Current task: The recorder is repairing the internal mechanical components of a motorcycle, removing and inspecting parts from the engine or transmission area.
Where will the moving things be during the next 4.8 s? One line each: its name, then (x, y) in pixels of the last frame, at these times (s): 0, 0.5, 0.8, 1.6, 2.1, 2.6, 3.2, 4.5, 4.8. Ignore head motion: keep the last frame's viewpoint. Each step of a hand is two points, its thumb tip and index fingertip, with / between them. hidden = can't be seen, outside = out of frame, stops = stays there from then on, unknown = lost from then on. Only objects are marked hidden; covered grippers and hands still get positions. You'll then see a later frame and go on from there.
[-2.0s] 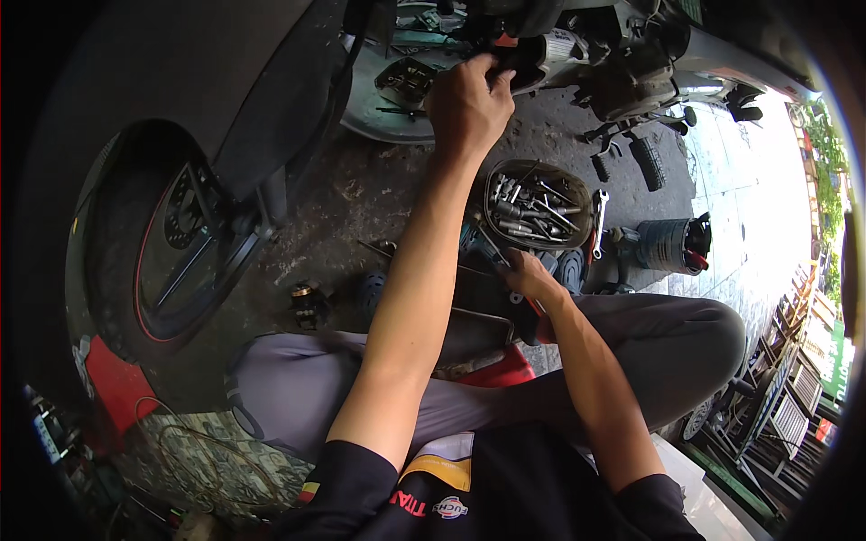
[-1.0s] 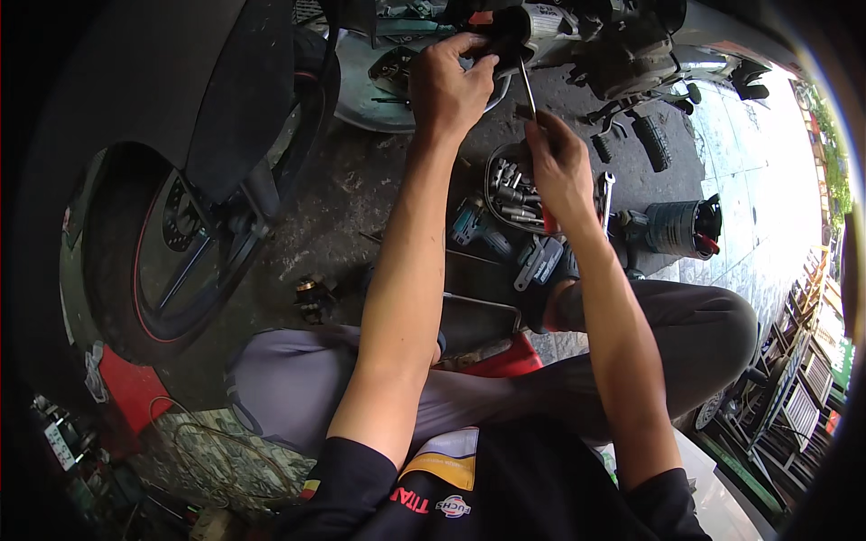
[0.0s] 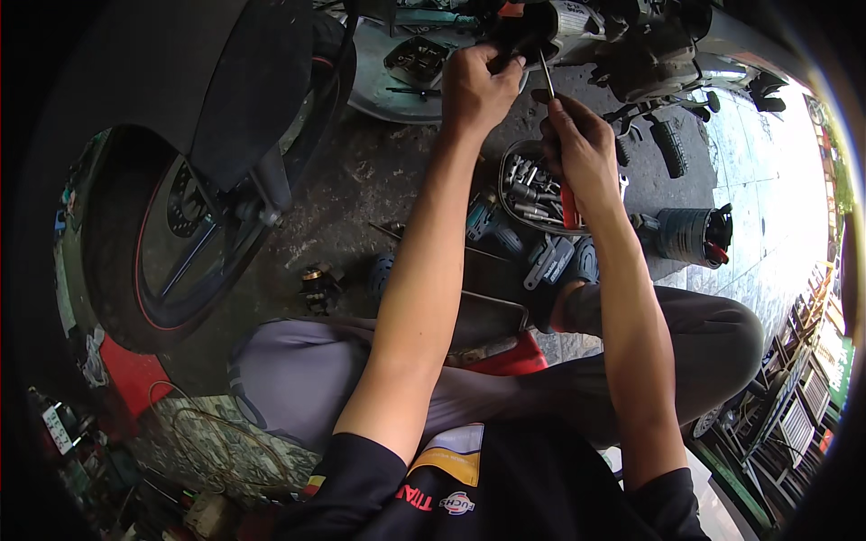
red-handled screwdriver: (559, 142) (559, 142) (565, 143) (585, 126) (594, 119) (594, 118) (561, 160) (603, 145) (603, 150)
left hand: (523, 60)/(512, 56) (516, 66)/(506, 68) (517, 66)/(506, 66) (513, 63)/(504, 81) (516, 64)/(509, 77) (515, 64)/(508, 76) (527, 47)/(512, 43) (516, 43)/(507, 39) (519, 46)/(507, 43)
right hand: (551, 101)/(538, 95) (551, 101)/(537, 94) (548, 102)/(534, 101) (541, 100)/(519, 102) (549, 99)/(526, 98) (556, 97)/(536, 99) (537, 131)/(521, 130) (556, 113)/(545, 103) (549, 115)/(535, 107)

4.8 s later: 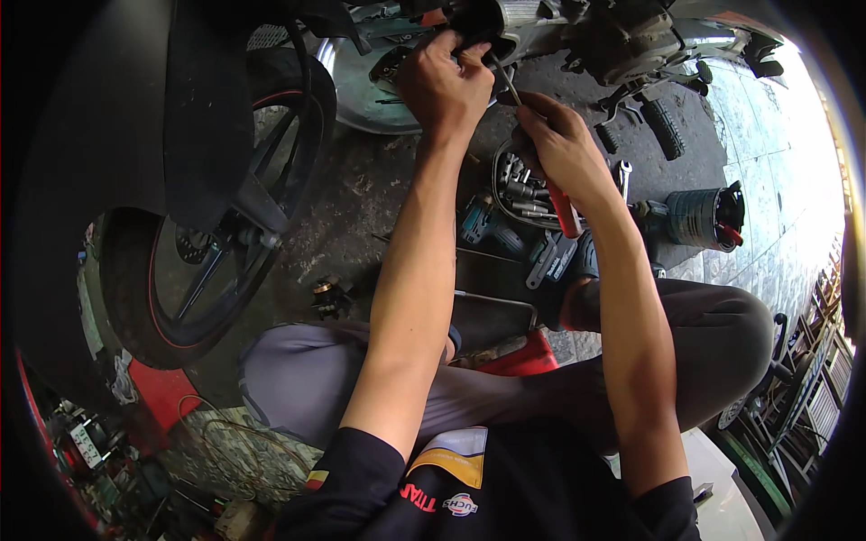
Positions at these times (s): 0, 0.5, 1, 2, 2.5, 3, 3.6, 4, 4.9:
red-handled screwdriver: (537, 146) (507, 266) (471, 317) stops
left hand: (482, 46)/(470, 44) (491, 52)/(472, 43) (491, 72)/(483, 57) (479, 47)/(480, 49) (484, 46)/(465, 52) (488, 60)/(472, 54) (498, 67)/(484, 56) (501, 76)/(486, 57) (462, 75)/(443, 64)
right hand: (521, 111)/(510, 105) (501, 222)/(498, 218) (521, 71)/(502, 49) (527, 84)/(502, 59) (534, 104)/(522, 81) (506, 126)/(494, 114) (508, 301)/(508, 296) (508, 307)/(506, 304) (502, 303)/(500, 298)

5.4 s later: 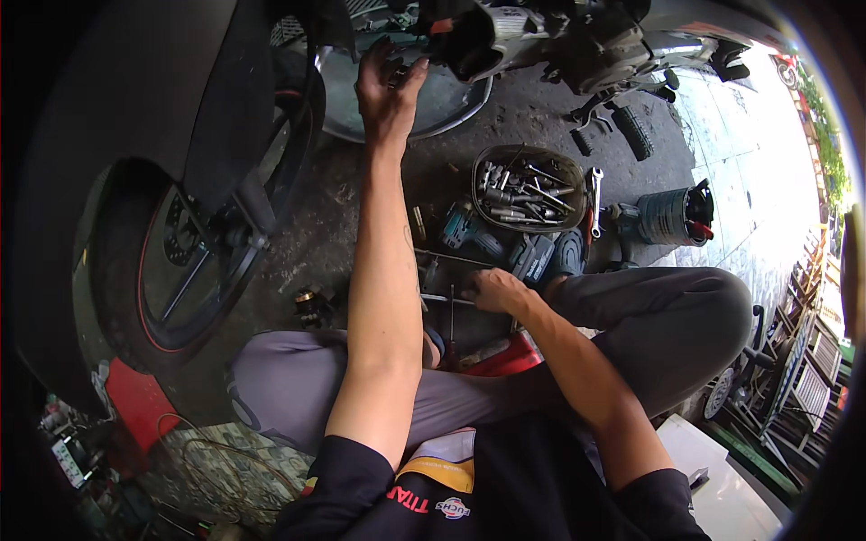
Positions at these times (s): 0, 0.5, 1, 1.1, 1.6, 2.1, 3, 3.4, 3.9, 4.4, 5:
white cloth rag: hidden hidden hidden hidden hidden hidden hidden hidden (645, 142) (578, 147) (756, 182)
left hand: (428, 61)/(393, 37) (452, 79)/(416, 39) (396, 122)/(427, 132) (383, 134)/(409, 145) (365, 180)/(364, 198) (378, 214)/(372, 212) (392, 220)/(391, 223) (449, 176)/(450, 178) (590, 144)/(584, 121) (557, 149)/(541, 103) (583, 115)/(590, 107)
right hand: (466, 295)/(472, 287) (463, 299)/(469, 291) (465, 297)/(472, 288) (469, 282)/(476, 274) (442, 271)/(447, 263) (432, 226)/(436, 211) (552, 270)/(548, 267) (589, 238)/(578, 232) (685, 161)/(657, 135) (607, 143)/(609, 125) (765, 213)/(771, 199)

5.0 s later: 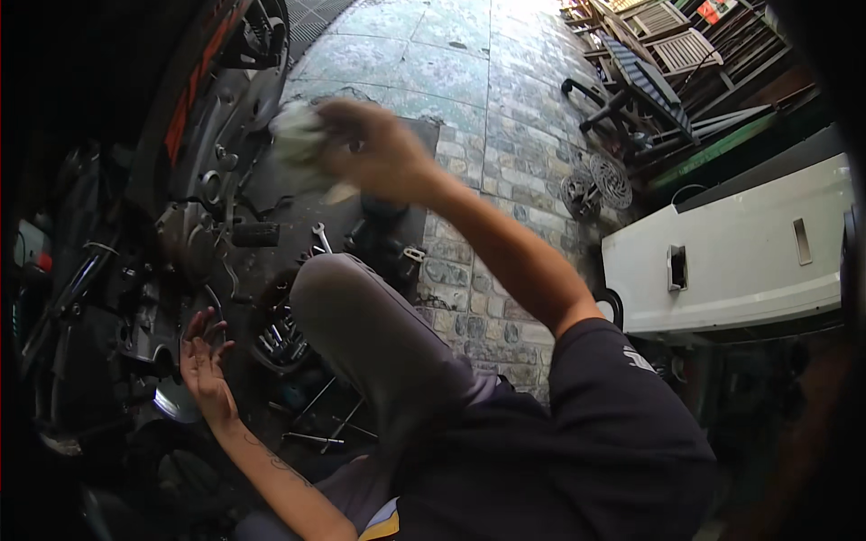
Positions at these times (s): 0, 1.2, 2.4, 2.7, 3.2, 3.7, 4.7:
white cloth rag: (303, 143) (508, 322) (508, 322) hidden hidden hidden hidden
left hand: (196, 340)/(200, 316) (277, 322)/(274, 334) (311, 350)/(307, 351) (274, 347)/(270, 350) (243, 438)/(249, 438) (169, 367)/(166, 363) (176, 377)/(170, 371)
right hand: (325, 154)/(316, 136) (465, 436)/(466, 438) (509, 342)/(507, 352) (412, 124)/(398, 124) (227, 412)/(229, 396) (205, 344)/(211, 323) (127, 330)/(118, 313)

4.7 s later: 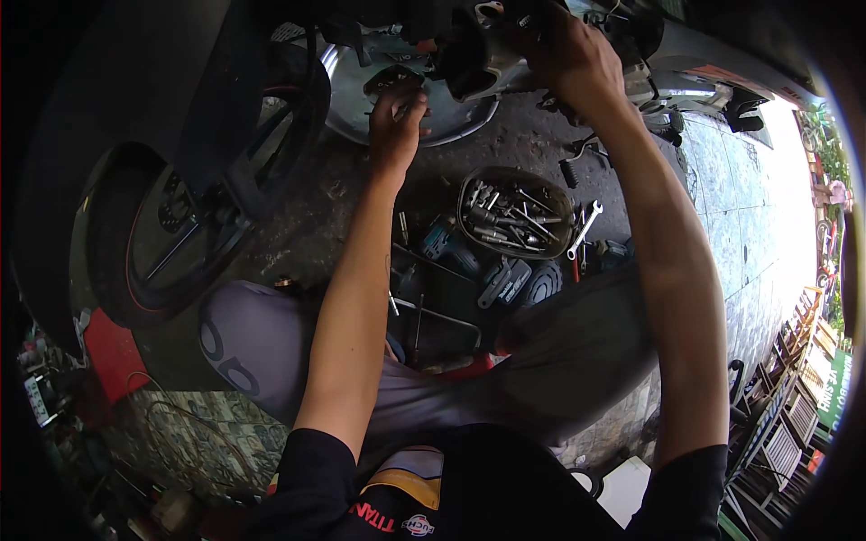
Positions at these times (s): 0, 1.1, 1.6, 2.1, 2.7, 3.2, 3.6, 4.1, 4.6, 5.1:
red-handled screwdriver: (417, 329) (417, 329) (417, 329) (417, 329) (417, 329) (417, 329) (417, 329) (417, 329) (471, 343) hidden
left hand: (425, 94)/(419, 82) (413, 103)/(416, 96) (405, 111)/(411, 109) (410, 117)/(413, 118) (408, 119)/(413, 118) (368, 139)/(376, 140) (350, 201)/(351, 204) (393, 197)/(392, 199) (427, 192)/(423, 198) (444, 184)/(442, 189)
right hand: (516, 20)/(524, 4) (567, 59)/(559, 49) (566, 79)/(539, 34) (551, 56)/(544, 61) (566, 85)/(536, 27) (577, 103)/(560, 87) (544, 187)/(534, 172) (430, 374)/(437, 356) (451, 331)/(448, 309) (447, 328)/(448, 311)

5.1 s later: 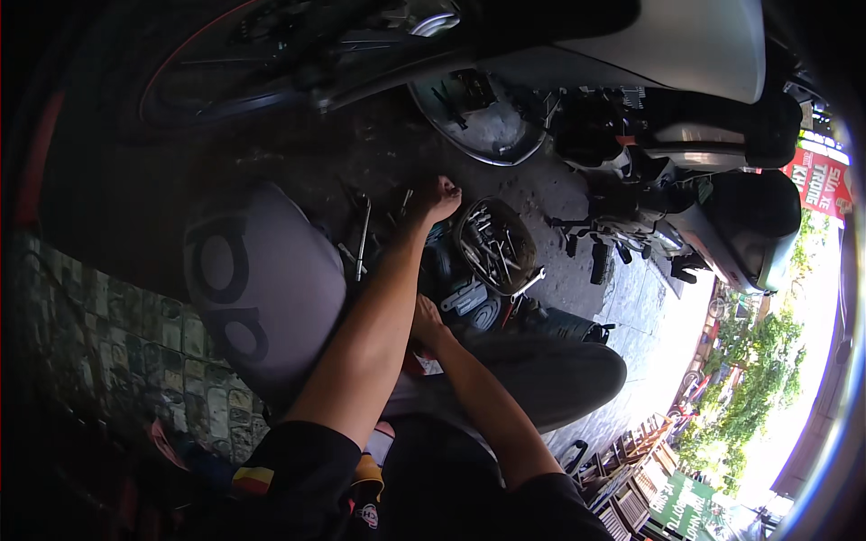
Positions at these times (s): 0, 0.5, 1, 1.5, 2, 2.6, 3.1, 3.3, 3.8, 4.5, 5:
red-handled screwdriver: hidden hidden hidden (650, 253) (671, 229) (664, 204) (659, 203) (658, 203) (672, 221) (499, 291) (499, 291)
left hand: (458, 190)/(450, 192) (577, 158)/(569, 145) (580, 147)/(574, 141) (571, 142)/(562, 133) (560, 137)/(551, 126) (557, 134)/(548, 123) (560, 137)/(553, 124) (560, 135)/(551, 122) (557, 140)/(551, 127) (564, 145)/(561, 130) (558, 117)/(547, 97)
right hand: (389, 313)/(394, 298) (467, 319)/(473, 295) (469, 325)/(477, 310) (625, 279)/(635, 258) (644, 234)/(652, 209) (629, 214)/(643, 194) (633, 212)/(641, 192) (632, 212)/(642, 190) (644, 224)/(658, 202) (514, 216)/(537, 185) (541, 156)/(561, 148)

